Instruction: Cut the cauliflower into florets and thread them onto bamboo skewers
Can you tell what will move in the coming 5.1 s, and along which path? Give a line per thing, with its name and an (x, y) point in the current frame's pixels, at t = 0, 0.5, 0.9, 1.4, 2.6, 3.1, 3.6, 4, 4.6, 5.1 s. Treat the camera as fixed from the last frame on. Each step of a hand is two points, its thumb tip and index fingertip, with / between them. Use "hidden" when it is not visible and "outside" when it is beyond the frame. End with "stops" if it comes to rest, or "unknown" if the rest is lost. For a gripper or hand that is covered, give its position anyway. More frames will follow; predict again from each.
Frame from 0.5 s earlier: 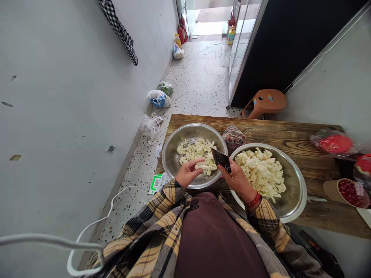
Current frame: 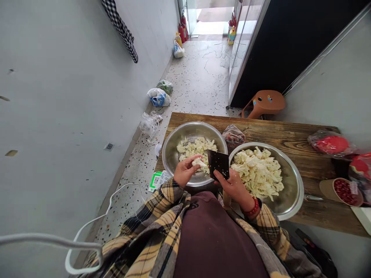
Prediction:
cleaver with dark blade and wooden handle: (219, 164) (220, 164) (218, 162) (217, 162) (210, 182) (241, 169) (284, 168) (259, 166) (237, 167) (225, 164)
cauliflower floret with long stem: (199, 163) (201, 164) (201, 165) (202, 166) (210, 165) (228, 166) (252, 158) hidden hidden hidden
left hand: (201, 166)/(201, 157) (202, 167)/(203, 157) (202, 168)/(204, 158) (204, 169)/(205, 159) (215, 172)/(214, 160) (229, 172)/(230, 160) (255, 166)/(251, 151) (187, 151)/(187, 150) (191, 172)/(191, 167) (182, 160)/(184, 154)
right hand: (215, 172)/(212, 176) (214, 171)/(211, 177) (213, 169)/(211, 172) (212, 168)/(209, 173) (220, 179)/(212, 169) (237, 173)/(235, 169) (277, 173)/(274, 174) (250, 168)/(247, 171) (230, 170)/(228, 171) (220, 168)/(218, 172)

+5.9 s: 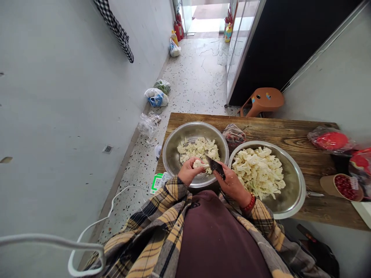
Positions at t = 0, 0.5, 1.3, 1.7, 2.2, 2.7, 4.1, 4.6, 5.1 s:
cleaver with dark blade and wooden handle: (216, 167) (216, 164) (219, 157) (217, 164) (215, 165) (212, 167) (255, 166) (290, 170) (292, 172)
white cauliflower floret: (198, 164) (202, 164) (197, 162) (200, 162) (201, 162) (202, 164) (213, 176) hidden hidden
left hand: (206, 168)/(203, 165) (210, 168)/(206, 165) (201, 165)/(198, 155) (202, 164)/(201, 157) (204, 164)/(204, 156) (207, 167)/(208, 157) (219, 173)/(216, 168) (211, 155)/(209, 152) (190, 161)/(189, 156)
right hand: (215, 172)/(208, 166) (216, 170)/(211, 169) (217, 161)/(216, 159) (216, 170)/(216, 175) (215, 171)/(211, 171) (213, 174)/(207, 166) (250, 171)/(250, 178) (278, 172)/(277, 185) (287, 172)/(283, 174)

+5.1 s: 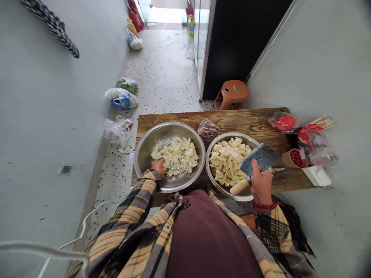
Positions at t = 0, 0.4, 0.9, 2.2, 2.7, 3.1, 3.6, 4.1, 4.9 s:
cleaver with dark blade and wooden handle: (259, 160) (229, 162) (190, 168) hidden (211, 177) (216, 162) (214, 169) (219, 171) (214, 173)
broad branching cauliflower floret: hidden (167, 164) (179, 169) (220, 162) (207, 169) (199, 167) (198, 163) (200, 161) (201, 167)
left hand: (169, 167)/(168, 162) (172, 163)/(169, 166) (184, 171)/(182, 170) (226, 167)/(228, 161) (210, 173)/(213, 158) (200, 169)/(204, 158) (202, 166)/(203, 159) (201, 166)/(200, 156) (201, 170)/(204, 160)
right hand: (255, 162)/(253, 163) (223, 166)/(222, 167) (190, 176)/(188, 174) unknown

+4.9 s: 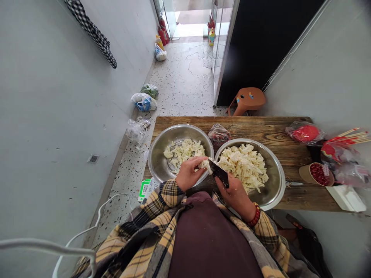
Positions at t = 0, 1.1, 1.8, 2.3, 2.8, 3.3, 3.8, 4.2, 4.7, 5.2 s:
cleaver with dark blade and wooden handle: (219, 173) (219, 168) (234, 170) (269, 167) (251, 166) (232, 165) (206, 169) (206, 164) (201, 173) (201, 178)
broad branching cauliflower floret: (206, 165) (210, 164) (224, 162) (241, 160) hidden hidden hidden hidden hidden hidden
chunky cauliflower floret: (168, 153) (168, 153) (168, 153) (168, 153) (167, 153) (167, 153) (171, 157) (182, 164) (190, 168) (190, 174)
left hand: (206, 168)/(210, 159) (210, 166)/(212, 159) (228, 172)/(227, 162) (240, 169)/(238, 157) (173, 153)/(169, 150) (171, 153)/(169, 149) (170, 157)/(175, 153) (186, 170)/(187, 162) (190, 174)/(193, 164) (199, 178)/(199, 173)
right hand: (217, 180)/(213, 172) (218, 175)/(214, 166) (235, 174)/(231, 169) (262, 173)/(261, 173) unknown

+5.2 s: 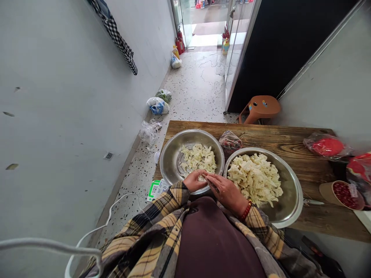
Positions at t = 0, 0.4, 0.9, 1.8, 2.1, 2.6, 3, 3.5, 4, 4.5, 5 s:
cleaver with dark blade and wooden handle: (212, 184) (211, 184) (206, 170) (211, 169) (213, 170) (218, 170) (218, 171) (216, 172) (213, 172) (213, 173) (222, 175)
chunky cauliflower floret: (202, 178) (198, 177) (193, 179) (187, 167) (193, 166) (198, 165) (203, 166) (203, 169) (201, 171) (202, 171) (214, 172)
left hand: (210, 184)/(210, 179) (208, 183)/(205, 182) (204, 181)/(201, 182) (194, 174)/(195, 160) (198, 173)/(198, 160) (203, 172)/(203, 158) (206, 173)/(206, 159) (207, 175)/(207, 162) (209, 176)/(211, 166) (210, 176)/(212, 165) (219, 177)/(220, 169)
right hand: (210, 186)/(204, 179) (209, 187)/(201, 177) (203, 176)/(201, 177) (206, 176)/(210, 184) (209, 177)/(213, 184) (214, 178)/(219, 186) (216, 178)/(215, 178) (214, 178)/(213, 176) (211, 178)/(212, 178) (211, 179)/(211, 177) (221, 180)/(219, 180)

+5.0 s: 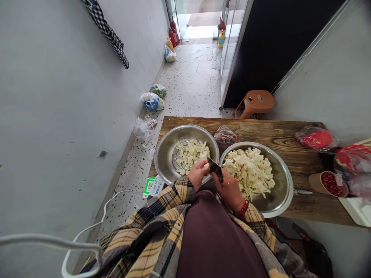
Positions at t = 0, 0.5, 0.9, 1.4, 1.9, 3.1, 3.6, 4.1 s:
cleaver with dark blade and wooden handle: (215, 169) (239, 166) (245, 168) (280, 179) (274, 183) (226, 168) (207, 163) hidden
chunky cauliflower floret: (206, 166) (225, 169) (229, 170) hidden hidden hidden hidden hidden
white cauliflower floret: hidden hidden hidden hidden hidden (188, 151) (171, 154) (175, 157)
left hand: (212, 171)/(214, 164) (228, 179)/(228, 164) (235, 178)/(233, 168) (223, 162)/(220, 154) (217, 173)/(216, 168) (186, 152)/(190, 147) (174, 156)/(178, 152) (176, 158)/(183, 154)
right hand: (214, 174)/(213, 174) (234, 172)/(233, 179) (242, 174)/(239, 181) (272, 183)/(268, 182) (265, 184)/(264, 187) (220, 175)/(221, 176) (195, 167)/(194, 167) unknown

